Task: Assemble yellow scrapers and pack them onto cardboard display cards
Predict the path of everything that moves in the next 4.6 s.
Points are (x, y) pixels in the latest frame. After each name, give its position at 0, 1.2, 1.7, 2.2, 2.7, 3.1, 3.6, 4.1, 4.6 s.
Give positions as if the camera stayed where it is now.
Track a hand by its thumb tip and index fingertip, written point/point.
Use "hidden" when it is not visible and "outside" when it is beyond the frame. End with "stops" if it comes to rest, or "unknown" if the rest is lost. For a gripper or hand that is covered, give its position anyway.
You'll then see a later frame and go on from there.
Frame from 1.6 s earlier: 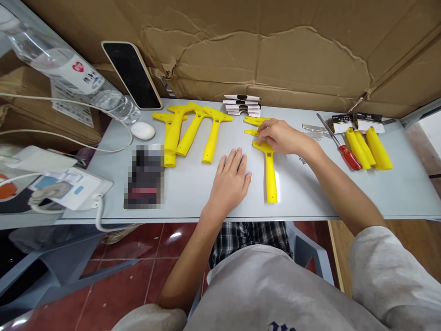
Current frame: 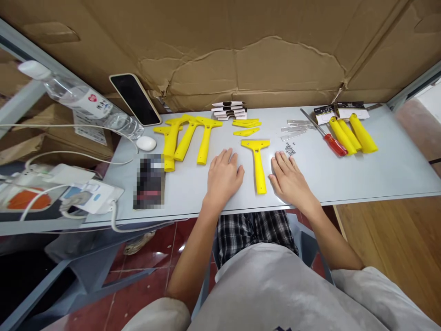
yellow scraper: (258, 162) (252, 158) (254, 154) (251, 155) (245, 158) (248, 166) stops
small metal screw: hidden hidden hidden hidden hidden (290, 143) (266, 149) stops
left hand: (240, 166)/(237, 154) (249, 158)/(250, 144) (253, 157)/(250, 145) (250, 161)/(250, 144) (251, 161)/(254, 149) (259, 168)/(254, 162) stops
right hand: (270, 175)/(270, 158) (270, 176)/(269, 160) (270, 176)/(268, 160) (287, 164)/(279, 159) (297, 144)/(293, 145) (294, 144)/(291, 145) (265, 149)/(264, 149) (261, 153)/(262, 152) (264, 148)/(263, 140)

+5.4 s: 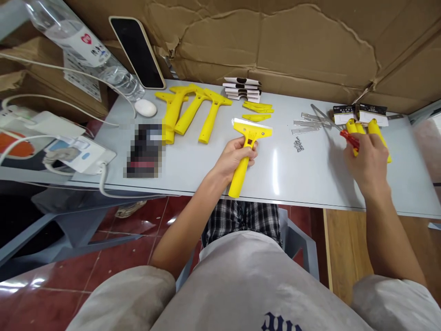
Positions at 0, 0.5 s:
red-handled screwdriver: (344, 134) (337, 146)
right hand: (348, 149)/(351, 134) (358, 158)/(361, 143)

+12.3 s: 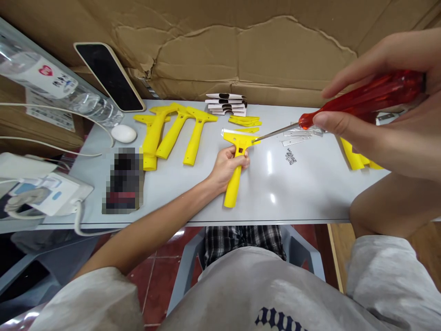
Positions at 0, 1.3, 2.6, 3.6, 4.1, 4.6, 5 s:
yellow scraper: (238, 160) (244, 165) (251, 168) stops
red-handled screwdriver: (307, 120) (317, 153) (312, 145) (292, 154) stops
left hand: (250, 163)/(246, 156) (254, 154)/(238, 166) (248, 154)/(247, 158) (237, 182)/(237, 162) stops
right hand: (316, 113)/(321, 97) (322, 162)/(318, 152) (314, 152)/(316, 142) (265, 188)/(265, 165) stops

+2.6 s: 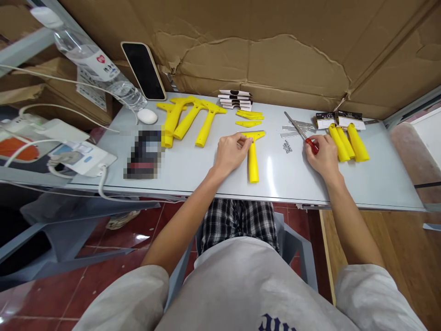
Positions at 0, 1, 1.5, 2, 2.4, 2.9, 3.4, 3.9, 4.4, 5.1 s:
red-handled screwdriver: (307, 141) (288, 143) (288, 143) (288, 143) (288, 143) (288, 143) (288, 143) (288, 143) (289, 144) (304, 140)
left hand: (251, 140)/(249, 145) (239, 164)/(240, 149) stops
right hand: (308, 145)/(310, 138) (264, 171)/(264, 154) (263, 171)/(265, 154) (263, 171)/(265, 154) (263, 171)/(265, 154) (263, 171)/(265, 154) (263, 171)/(264, 154) (265, 170)/(264, 158) (291, 155)/(293, 148) (310, 148)/(312, 141)

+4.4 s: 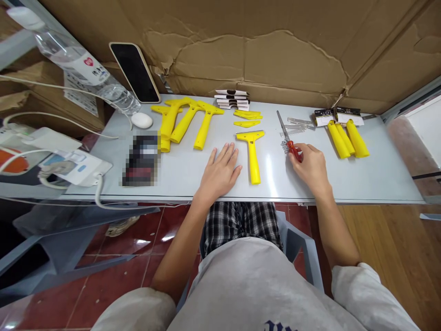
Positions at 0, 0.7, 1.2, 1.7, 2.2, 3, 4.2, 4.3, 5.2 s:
yellow scraper: (252, 154) (252, 154) (252, 154) (252, 154) (252, 154) (254, 154) (238, 157) (239, 159) (243, 159)
red-handled screwdriver: (289, 143) (304, 138) (302, 139) (299, 139) (288, 129) stops
left hand: (239, 166)/(238, 150) (239, 166)/(239, 151) (239, 166)/(239, 150) (239, 166)/(239, 150) (239, 166)/(239, 151) (257, 152)/(255, 146) (239, 157)/(233, 136) (238, 156)/(235, 137) (232, 167)/(234, 152)
right hand: (292, 153)/(293, 146) (310, 146)/(312, 139) (304, 145)/(309, 137) (303, 146)/(306, 136) (290, 140)/(287, 141) (291, 141)/(286, 142) (277, 139)/(272, 140) (277, 139)/(273, 140) (281, 146)/(278, 147)

